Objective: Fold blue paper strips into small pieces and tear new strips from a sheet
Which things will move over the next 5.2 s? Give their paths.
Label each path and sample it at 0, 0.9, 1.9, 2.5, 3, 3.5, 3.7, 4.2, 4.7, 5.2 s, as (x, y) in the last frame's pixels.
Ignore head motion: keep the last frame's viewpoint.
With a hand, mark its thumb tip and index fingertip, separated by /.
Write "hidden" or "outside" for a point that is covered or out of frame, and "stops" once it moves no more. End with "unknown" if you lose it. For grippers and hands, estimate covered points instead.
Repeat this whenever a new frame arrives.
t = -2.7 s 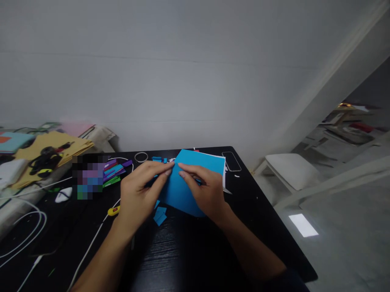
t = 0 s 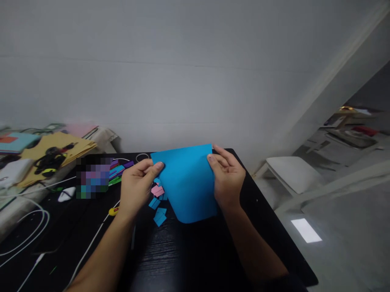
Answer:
folded blue paper sheet: (189, 182) (180, 224) (189, 185) (181, 200) (181, 196) (182, 189) (181, 189) (191, 183) (191, 185) (186, 223)
left hand: (162, 163)/(158, 175) (188, 187)/(180, 197) (166, 176)/(179, 177) (175, 177)/(179, 168) (173, 176)/(180, 170) (174, 175)/(179, 168) (175, 175)/(180, 169) (167, 173)/(164, 164) (163, 161)/(160, 161) (176, 183)/(172, 183)
right hand: (208, 155)/(212, 143) (183, 180)/(183, 181) (204, 154)/(199, 149) (177, 182)/(181, 184) (181, 176)/(179, 167) (185, 173)/(179, 170) (183, 175)/(179, 169) (207, 156)/(210, 151) (209, 155)/(215, 144) (204, 188)/(205, 180)

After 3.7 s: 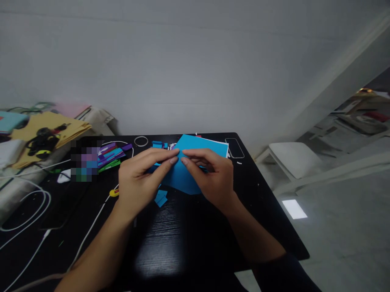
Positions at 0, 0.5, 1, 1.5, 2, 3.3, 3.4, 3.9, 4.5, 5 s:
folded blue paper sheet: (182, 174) (193, 168) (192, 170) (186, 206) (192, 213) (190, 233) (191, 231) (194, 212) stops
left hand: (175, 159)/(181, 152) (165, 157)/(162, 147) (161, 143)/(157, 144) (176, 167)/(172, 167) (186, 185)/(181, 188) (199, 202)/(192, 204) (195, 204)/(188, 206) (179, 205)/(182, 198) outside outside
right hand: (183, 159)/(179, 153) (211, 138)/(215, 132) (214, 137)/(220, 125) (206, 173)/(207, 165) (213, 189)/(214, 180) (198, 194)/(199, 196) (202, 192)/(202, 195) (209, 195)/(207, 187) (203, 224)/(196, 218) (203, 223)/(197, 218)

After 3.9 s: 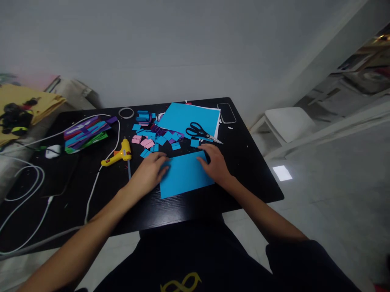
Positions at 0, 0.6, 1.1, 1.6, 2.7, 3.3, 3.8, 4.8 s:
folded blue paper sheet: (185, 174) (184, 173) (183, 173) (183, 172) (181, 173) (186, 173) (185, 174) (185, 183)
left hand: (169, 168)/(172, 163) (199, 272)/(228, 267) outside (177, 190)/(179, 179) (180, 177)/(179, 161) (179, 176)/(178, 161) (179, 179)/(183, 163) (185, 187)/(186, 172)
right hand: (198, 158)/(196, 151) (193, 182)/(188, 179) (193, 182)/(188, 179) (192, 186)/(187, 179) (185, 173)/(180, 160) (197, 164)/(196, 152) (188, 193)/(184, 193) (191, 178)/(186, 169)

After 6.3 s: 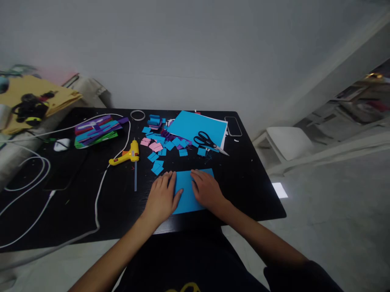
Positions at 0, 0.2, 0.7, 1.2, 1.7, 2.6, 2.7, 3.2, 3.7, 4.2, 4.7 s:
left hand: (182, 189)/(176, 173) (182, 189)/(177, 172) (182, 189)/(178, 173) (181, 190)/(177, 173) (182, 189)/(177, 172) (189, 172)/(187, 175) (189, 171)/(185, 175) (172, 173)/(168, 179) (160, 172)/(157, 181) (175, 190)/(177, 178) (175, 190)/(177, 179)
right hand: (194, 181)/(190, 174) (204, 179)/(200, 171) (203, 175)/(202, 173) (185, 169)/(187, 173) (212, 167)/(215, 172) (193, 170)/(195, 173) (193, 170)/(195, 173) (193, 170)/(195, 175) (193, 170)/(195, 175) (177, 175)/(181, 178) (197, 168)/(200, 174)

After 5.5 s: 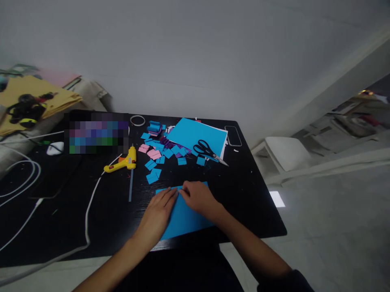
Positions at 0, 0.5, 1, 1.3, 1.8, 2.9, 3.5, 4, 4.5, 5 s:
left hand: (165, 206)/(180, 193) (168, 205)/(178, 194) (168, 205)/(177, 194) (168, 204)/(177, 194) (191, 186)/(187, 188) (164, 187)/(160, 198) (153, 189)/(148, 202) (177, 207)/(181, 194) stops
right hand: (182, 189)/(185, 193) (184, 184)/(186, 187) (203, 181)/(205, 185) (211, 179)/(214, 184) (198, 186)/(200, 187) (198, 186)/(200, 186) (199, 185)/(201, 186) (184, 200)/(177, 192) (185, 201)/(180, 189) (196, 186)/(196, 186)

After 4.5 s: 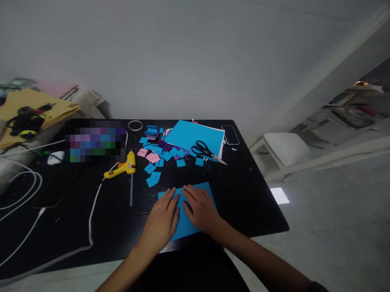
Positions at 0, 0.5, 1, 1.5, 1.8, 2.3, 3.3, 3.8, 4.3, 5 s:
left hand: (177, 209)/(181, 196) (178, 209)/(181, 196) (177, 209)/(179, 198) (178, 209)/(180, 198) (177, 209)/(180, 198) (186, 233)/(181, 196) stops
right hand: (185, 202)/(180, 191) (196, 187)/(196, 187) (185, 186)/(186, 188) (207, 181)/(209, 184) (209, 180)/(211, 184) (209, 180)/(211, 184) (228, 141)/(235, 136) (226, 140)/(236, 133) (225, 139)/(234, 131) (225, 138)/(233, 132)

